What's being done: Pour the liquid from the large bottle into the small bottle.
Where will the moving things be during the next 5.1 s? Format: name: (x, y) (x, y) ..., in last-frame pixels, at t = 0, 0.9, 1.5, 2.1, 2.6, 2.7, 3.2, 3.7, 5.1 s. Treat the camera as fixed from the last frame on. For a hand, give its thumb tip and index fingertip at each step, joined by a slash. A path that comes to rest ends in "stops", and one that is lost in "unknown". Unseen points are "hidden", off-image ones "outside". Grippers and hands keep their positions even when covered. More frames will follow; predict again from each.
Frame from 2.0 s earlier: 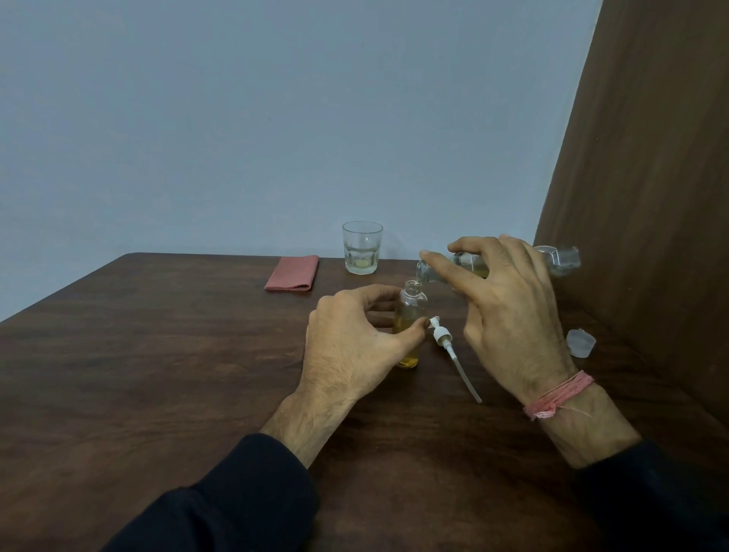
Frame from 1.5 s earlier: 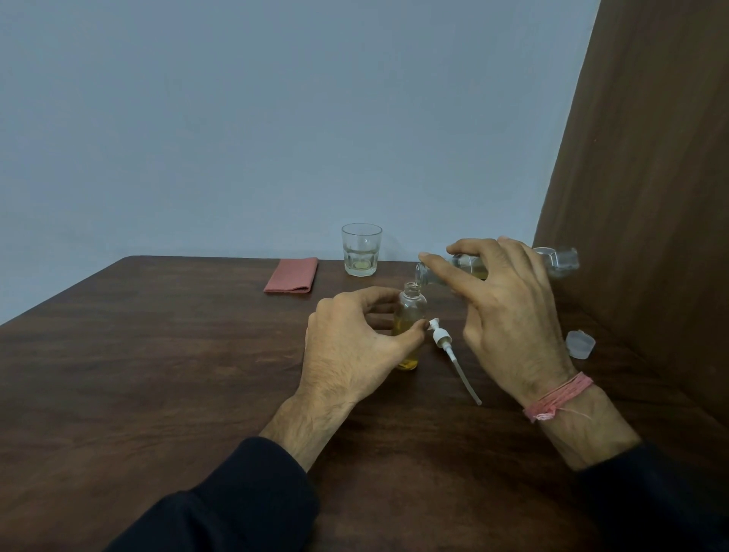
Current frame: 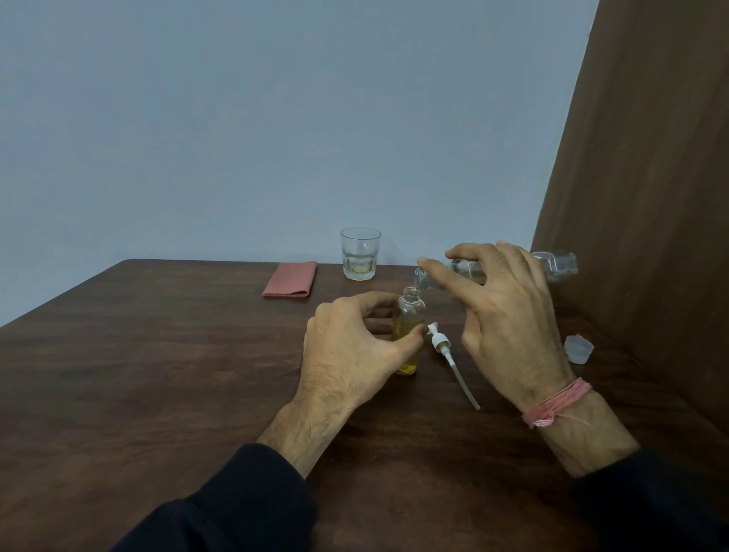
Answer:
large Listerine bottle: (498, 272) (498, 272) (498, 270) (499, 270) (499, 270) (500, 270) (500, 269) (495, 279) (505, 303)
left hand: (426, 324)/(402, 296) (425, 325)/(402, 297) (426, 325)/(404, 297) (427, 325)/(404, 298) (425, 325)/(403, 297) (425, 325)/(402, 297) (425, 325)/(403, 297) (426, 324)/(401, 292) (423, 341)/(399, 282)
right hand: (481, 308)/(439, 254) (482, 308)/(438, 255) (482, 308)/(439, 255) (482, 308)/(439, 256) (482, 308)/(439, 256) (483, 307)/(440, 255) (483, 306)/(438, 254) (465, 299)/(449, 245) (511, 287)/(501, 250)

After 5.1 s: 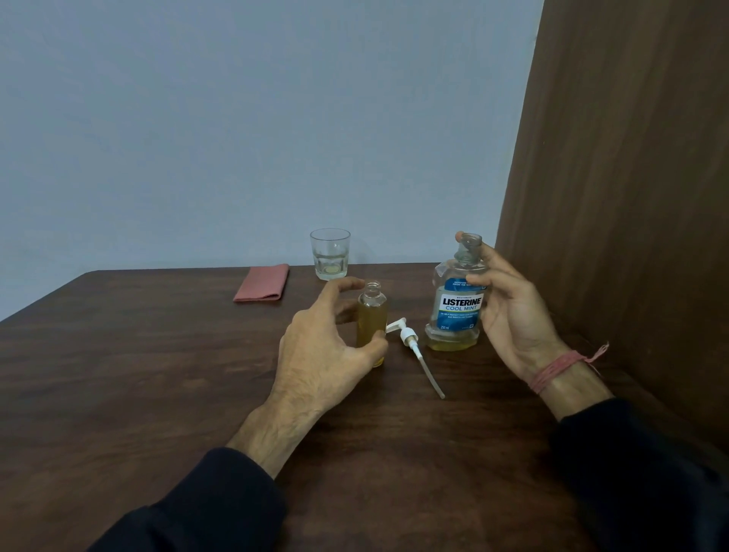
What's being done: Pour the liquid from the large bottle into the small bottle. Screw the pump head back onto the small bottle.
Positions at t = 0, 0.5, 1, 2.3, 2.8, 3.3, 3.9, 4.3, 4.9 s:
small clear bottle: (371, 323) (372, 322) (368, 321) (353, 316) (366, 319) (370, 322) (384, 326) stops
white pump head with tube: (410, 338) (410, 338) (410, 338) (403, 309) (423, 260) (425, 258) (410, 269) (393, 286) (390, 287)
left hand: (388, 336)/(363, 281) (389, 336)/(365, 282) (386, 334)/(361, 282) (371, 325)/(349, 284) (383, 333)/(366, 286) (386, 333)/(369, 283) (400, 342)/(382, 287) stops
right hand: (470, 280)/(460, 245) (480, 276)/(468, 254) (506, 249)/(511, 238) (397, 320)/(396, 296) (419, 272)/(430, 229) (420, 268)/(431, 225) (401, 285)/(425, 236) (385, 302)/(399, 249) (387, 298)/(386, 280)

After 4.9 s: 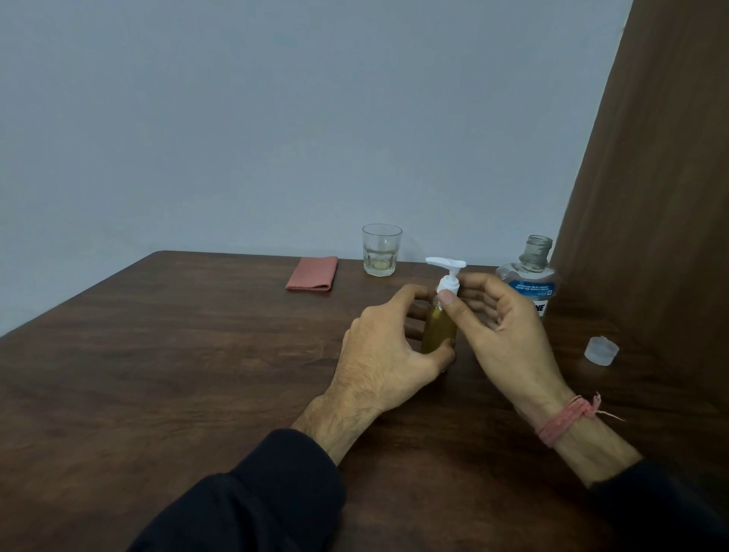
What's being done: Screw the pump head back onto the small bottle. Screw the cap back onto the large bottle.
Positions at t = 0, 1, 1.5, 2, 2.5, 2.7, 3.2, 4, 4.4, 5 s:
small clear bottle: (440, 324) (438, 329) (439, 330) (439, 330) (443, 332) (447, 332) (450, 336) (416, 316) stops
white pump head with tube: (449, 286) (447, 287) (447, 288) (447, 289) (451, 290) (455, 290) (458, 292) (419, 277) stops
translucent plastic cap: (601, 351) (601, 351) (601, 351) (601, 351) (601, 351) (601, 351) (601, 351) (601, 351) (594, 344) (586, 338)
left hand: (457, 343)/(437, 291) (456, 340)/(438, 306) (455, 340)/(436, 306) (456, 340)/(436, 312) (457, 344)/(439, 314) (461, 346)/(442, 312) (457, 350)/(448, 317) (439, 326)/(407, 296) (444, 300)/(393, 260) (551, 348)/(491, 274)
right hand: (447, 297)/(446, 279) (434, 311)/(444, 283) (434, 311)/(448, 280) (447, 294)/(442, 274) (451, 289)/(439, 278) (452, 297)/(449, 282) (455, 290)/(440, 283) (453, 291)/(463, 274) (587, 262)/(597, 255) (560, 338)/(568, 330)

